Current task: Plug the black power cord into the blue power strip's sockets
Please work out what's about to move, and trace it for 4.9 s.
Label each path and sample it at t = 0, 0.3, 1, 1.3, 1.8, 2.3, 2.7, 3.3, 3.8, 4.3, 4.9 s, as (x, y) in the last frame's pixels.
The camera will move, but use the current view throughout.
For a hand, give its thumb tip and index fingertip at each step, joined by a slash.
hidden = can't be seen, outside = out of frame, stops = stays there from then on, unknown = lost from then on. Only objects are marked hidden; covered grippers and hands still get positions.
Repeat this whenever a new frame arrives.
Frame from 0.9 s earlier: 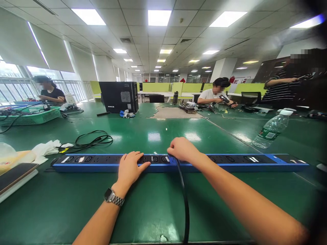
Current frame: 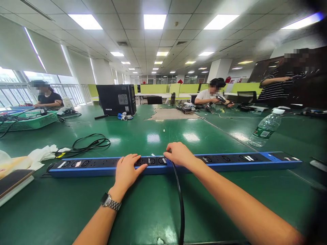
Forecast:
black power cord with plug: (180, 194) (183, 193) (189, 196) (187, 195) (182, 196) (181, 198) (187, 194) (231, 189) (227, 189) (170, 190) (141, 195)
left hand: (144, 164)/(142, 157) (145, 164)/(142, 157) (145, 163)/(142, 157) (145, 163)/(142, 157) (145, 164)/(143, 156) (171, 168)/(169, 156) (173, 169)/(169, 157) (174, 169)/(169, 157) (174, 169)/(169, 156) (160, 158)/(161, 146) (142, 160)/(143, 155)
right hand: (167, 153)/(167, 154) (172, 154)/(173, 154) (174, 152)/(174, 155) (173, 154)/(172, 157) (171, 158)/(170, 158) (170, 156)/(170, 157) (174, 149)/(173, 151) (198, 154)/(198, 156) (199, 154)/(199, 156) (164, 154)/(160, 146) (191, 154)/(191, 155)

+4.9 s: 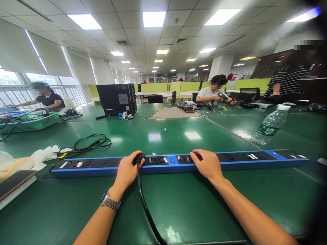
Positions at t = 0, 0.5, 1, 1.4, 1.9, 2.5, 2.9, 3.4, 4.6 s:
black power cord with plug: (142, 195) (157, 195) (177, 195) (181, 195) (181, 195) (194, 192) (236, 191) (233, 194) (138, 202)
left hand: (142, 160)/(143, 155) (159, 158)/(158, 152) (173, 160)/(172, 153) (173, 162)/(173, 152) (173, 162)/(172, 151) (178, 166)/(168, 158) (179, 166)/(168, 157) (179, 166)/(168, 157) (142, 158)/(141, 152)
right hand: (192, 154)/(192, 154) (192, 153)/(191, 155) (193, 153)/(192, 155) (201, 150)/(197, 154) (204, 147)/(200, 151) (177, 146)/(177, 149) (201, 151)/(199, 152) (199, 155)/(198, 155) (189, 154)/(187, 156)

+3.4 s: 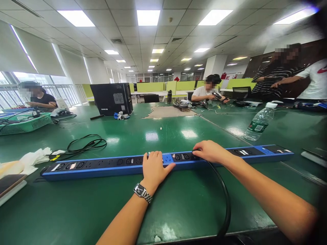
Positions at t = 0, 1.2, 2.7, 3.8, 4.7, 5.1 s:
black power cord with plug: (225, 189) (134, 201) (167, 192) (175, 193) (222, 188) (219, 187)
left hand: (174, 164)/(164, 155) (138, 158)/(137, 151) (169, 154)/(167, 148) (172, 167)/(165, 153) stops
right hand: (194, 152)/(193, 153) (184, 152)/(182, 154) (185, 152)/(182, 153) (161, 154)/(165, 155) (195, 149)/(192, 152) (194, 149)/(193, 152)

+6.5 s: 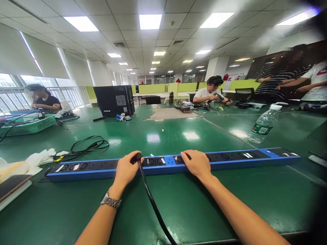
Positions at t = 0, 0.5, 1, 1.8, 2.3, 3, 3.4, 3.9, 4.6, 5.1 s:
black power cord with plug: (150, 196) (142, 196) (139, 195) (173, 193) (179, 193) (178, 191) (181, 190) (218, 187) (225, 189) (228, 190)
left hand: (142, 158)/(141, 154) (143, 162)/(144, 156) (144, 157)/(142, 152) (174, 156)/(173, 151) (172, 160)/(172, 155) (169, 162)/(167, 151) (169, 162)/(166, 148) (173, 162)/(168, 151) stops
right hand: (182, 152)/(182, 156) (183, 153)/(182, 156) (183, 153)/(182, 156) (183, 153)/(182, 156) (183, 154)/(182, 156) (172, 151)/(174, 154) (170, 149)/(170, 152) (197, 152)/(195, 152) (194, 154)/(193, 153) (195, 156)/(195, 153)

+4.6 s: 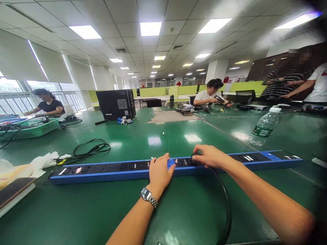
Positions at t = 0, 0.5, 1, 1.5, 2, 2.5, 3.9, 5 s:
black power cord with plug: (225, 193) (228, 194) (223, 196) (218, 194) (218, 194) (225, 197) (230, 189) (132, 206)
left hand: (173, 164)/(169, 155) (173, 164)/(170, 155) (172, 164)/(170, 156) (172, 164)/(171, 156) (172, 165)/(171, 156) (172, 165)/(171, 156) (174, 166)/(171, 154) (142, 160)/(140, 158)
right hand: (194, 157)/(193, 156) (195, 159)/(195, 156) (191, 158)/(192, 157) (192, 158)/(194, 158) (194, 158)/(197, 158) (194, 161)/(196, 160) (200, 140)/(197, 142) (188, 156)/(187, 158)

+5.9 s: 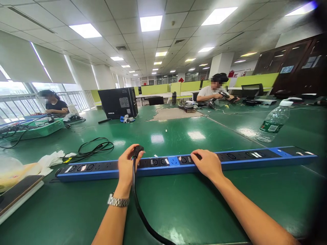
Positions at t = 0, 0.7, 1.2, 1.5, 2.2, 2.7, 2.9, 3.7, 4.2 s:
black power cord with plug: (136, 199) (175, 194) (176, 195) (183, 195) (186, 194) (195, 190) (230, 182) (237, 192) (233, 180)
left hand: (144, 153)/(141, 147) (171, 159)/(171, 150) (173, 162)/(175, 154) (172, 160)/(174, 152) (174, 163)/(175, 155) (176, 164)/(168, 148) (177, 165)/(172, 155) (177, 165)/(174, 157) (178, 165)/(171, 146)
right hand: (192, 154)/(191, 156) (192, 154)/(190, 155) (192, 154)/(191, 156) (192, 154)/(191, 156) (192, 152)/(190, 153) (176, 145)/(173, 146) (196, 139)/(192, 138) (204, 156)/(200, 155) (202, 143)/(200, 143)

